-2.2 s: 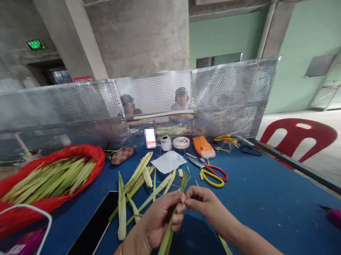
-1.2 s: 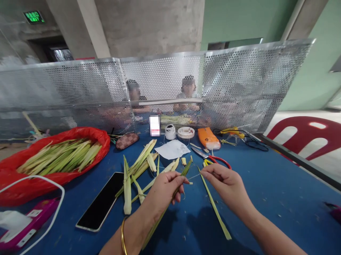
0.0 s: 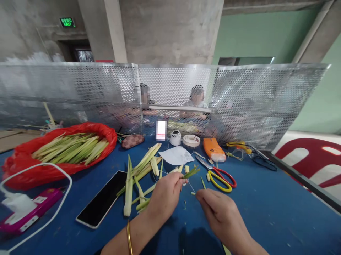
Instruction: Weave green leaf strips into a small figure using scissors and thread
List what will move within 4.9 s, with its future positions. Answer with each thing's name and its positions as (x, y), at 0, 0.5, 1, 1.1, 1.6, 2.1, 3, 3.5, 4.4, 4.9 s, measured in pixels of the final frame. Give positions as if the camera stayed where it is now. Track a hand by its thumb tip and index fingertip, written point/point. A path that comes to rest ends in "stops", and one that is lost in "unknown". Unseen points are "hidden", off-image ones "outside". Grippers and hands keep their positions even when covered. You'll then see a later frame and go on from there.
bundle of green leaf strips: (166, 190) (172, 198) (170, 191) (171, 192) (174, 197) (173, 197) (171, 193) (172, 201) (170, 200) (170, 242)
thin white thread: (191, 187) (194, 193) (192, 189) (191, 192) (195, 190) (193, 192) (191, 189) (195, 195) (192, 192) (194, 206)
left hand: (183, 178)/(184, 189) (189, 203)/(191, 208) (187, 185)/(190, 185) (188, 184)/(190, 190) (191, 189)/(193, 194) (188, 186)/(191, 191) (189, 184)/(191, 187) (191, 188)/(193, 195) (190, 190)/(194, 197) (189, 211)/(191, 221)
right hand: (201, 196)/(197, 204) (205, 196)/(201, 205) (193, 200)/(200, 214) (195, 204)/(198, 216) (205, 192)/(204, 209) (199, 209)/(197, 218) (201, 186)/(202, 199) (196, 213)/(198, 228) (195, 201)/(197, 216) (194, 191)/(199, 208)

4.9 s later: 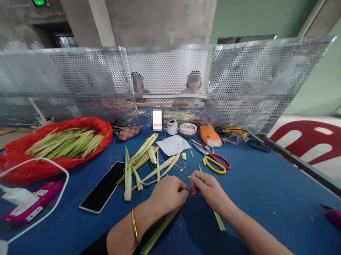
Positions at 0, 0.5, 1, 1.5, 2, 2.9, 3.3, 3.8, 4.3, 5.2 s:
bundle of green leaf strips: (168, 220) (175, 214) (167, 207) (172, 207) (175, 208) (172, 217) (178, 213) (182, 222) (184, 222) (184, 215)
thin white thread: (189, 188) (188, 188) (188, 180) hidden hidden (190, 183) (193, 180) (188, 181) (196, 185) (195, 185)
left hand: (185, 192)/(187, 201) (184, 192)/(185, 195) (189, 184)/(189, 181) (190, 178)/(187, 174) (191, 180)/(187, 175) (190, 185)/(193, 186) (192, 178)/(193, 182) (195, 181)/(191, 186) (198, 187)/(195, 190) (195, 184)/(192, 183)
right hand: (189, 175)/(193, 189) (191, 172)/(192, 186) (191, 173)/(190, 183) (187, 183)/(187, 183) (188, 181)/(185, 184) (191, 179)/(192, 183) (193, 176)/(191, 174) (189, 178)/(187, 178) (193, 173)/(189, 166) (199, 188)/(201, 189)

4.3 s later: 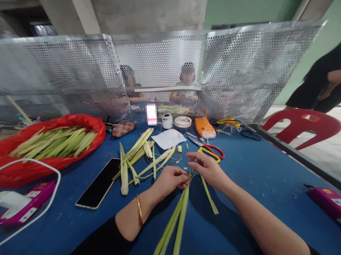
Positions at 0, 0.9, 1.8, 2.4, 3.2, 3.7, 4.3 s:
bundle of green leaf strips: (180, 210) (180, 204) (171, 209) (173, 205) (173, 201) (174, 201) (176, 198)
thin white thread: (191, 175) (190, 175) (191, 180) (188, 179) (185, 171) (186, 168) (184, 171)
left hand: (193, 176)/(191, 180) (190, 174)/(188, 174) (184, 174)/(189, 175) (183, 173)/(187, 170) (183, 170)/(187, 167) (184, 170)/(185, 166) (176, 167)/(180, 163)
right hand: (188, 164)/(184, 158) (193, 177)/(196, 179) (193, 179)/(185, 176) (189, 174)/(189, 176) (186, 170)/(184, 171) (193, 166)/(185, 163) (199, 172)/(198, 178)

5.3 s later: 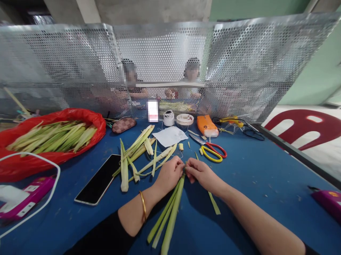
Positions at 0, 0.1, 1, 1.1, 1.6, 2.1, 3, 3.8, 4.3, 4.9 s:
bundle of green leaf strips: (174, 202) (174, 203) (174, 205) (174, 205) (174, 200) (173, 201) (171, 205) (165, 205) (167, 200) (167, 201)
thin white thread: (184, 171) (185, 172) (188, 168) (189, 171) (187, 167) (187, 167) (188, 181) (186, 174) (188, 170) (188, 168)
left hand: (184, 164)/(183, 169) (183, 166)/(183, 170) (189, 172)/(189, 174) (190, 172)/(188, 173) (189, 168)/(185, 168) (189, 166)/(184, 168) (188, 174)/(187, 172) (183, 168)/(186, 170) stops
right hand: (184, 167)/(189, 173) (184, 169)/(190, 174) (190, 164)/(185, 158) (190, 171)/(186, 168) (191, 169)/(191, 172) (190, 167)/(193, 170) (189, 175)/(180, 168) (187, 169)/(181, 167) (192, 163)/(189, 166) (190, 162)/(191, 167)

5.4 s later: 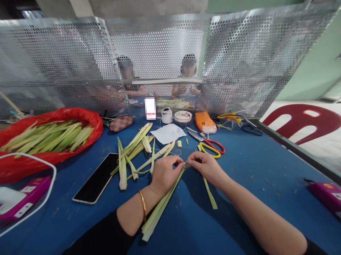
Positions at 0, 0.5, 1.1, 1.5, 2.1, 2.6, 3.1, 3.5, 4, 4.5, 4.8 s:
bundle of green leaf strips: (166, 198) (168, 194) (165, 198) (168, 191) (153, 168) (148, 164) (148, 167) (148, 166) (148, 160) (154, 162) (154, 163)
thin white thread: (186, 165) (182, 166) (182, 169) (180, 166) (177, 161) (173, 156) (174, 155) (173, 155) (163, 157) (166, 158) (166, 159)
red and yellow handled scissors: (206, 145) (206, 145) (206, 145) (206, 145) (206, 145) (202, 143) (207, 148) (202, 163) (191, 180) (197, 179) (195, 179)
left hand: (182, 164)/(184, 165) (176, 165)/(176, 168) (179, 163)/(178, 168) (183, 157)/(181, 158) (173, 153)/(176, 158) (166, 151)/(172, 148) (168, 150)/(169, 147) (162, 149)/(162, 140) (157, 149)/(163, 148) (163, 151)/(160, 142) (163, 152)/(160, 142)
right hand: (187, 161)/(191, 166) (185, 162)/(190, 167) (185, 168)/(188, 171) (181, 162)/(185, 172) (178, 169)/(179, 176) (206, 149)/(205, 143) (212, 154)/(211, 143) (194, 159)/(186, 153) (189, 159)/(169, 177) (189, 157)/(169, 171) (186, 159)/(170, 171)

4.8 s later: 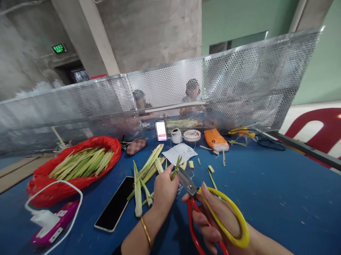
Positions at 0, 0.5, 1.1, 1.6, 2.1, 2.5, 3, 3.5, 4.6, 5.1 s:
bundle of green leaf strips: (168, 186) (166, 190) (185, 204) (206, 174) (201, 180) (194, 184) (183, 179) (186, 195) (195, 193) (189, 195)
thin white thread: (180, 181) (188, 176) stops
red and yellow handled scissors: (205, 204) (213, 179) (230, 193) stops
left hand: (176, 173)/(173, 163) (180, 170)/(175, 162) (178, 169)/(181, 169) (210, 203)/(216, 204) (197, 179)/(210, 193) (193, 178)/(202, 185) (180, 170)/(186, 171) (199, 185)/(203, 194) (193, 178)/(203, 179) (200, 190)/(203, 181)
right hand: (198, 182)/(184, 195) (209, 180)/(210, 174) (194, 193)/(181, 182) (204, 180)/(210, 193) (204, 177)/(204, 179) (202, 187)/(199, 188) (199, 183)/(199, 185) (202, 180)/(200, 175) (204, 175)/(209, 185) (198, 210)/(186, 217)

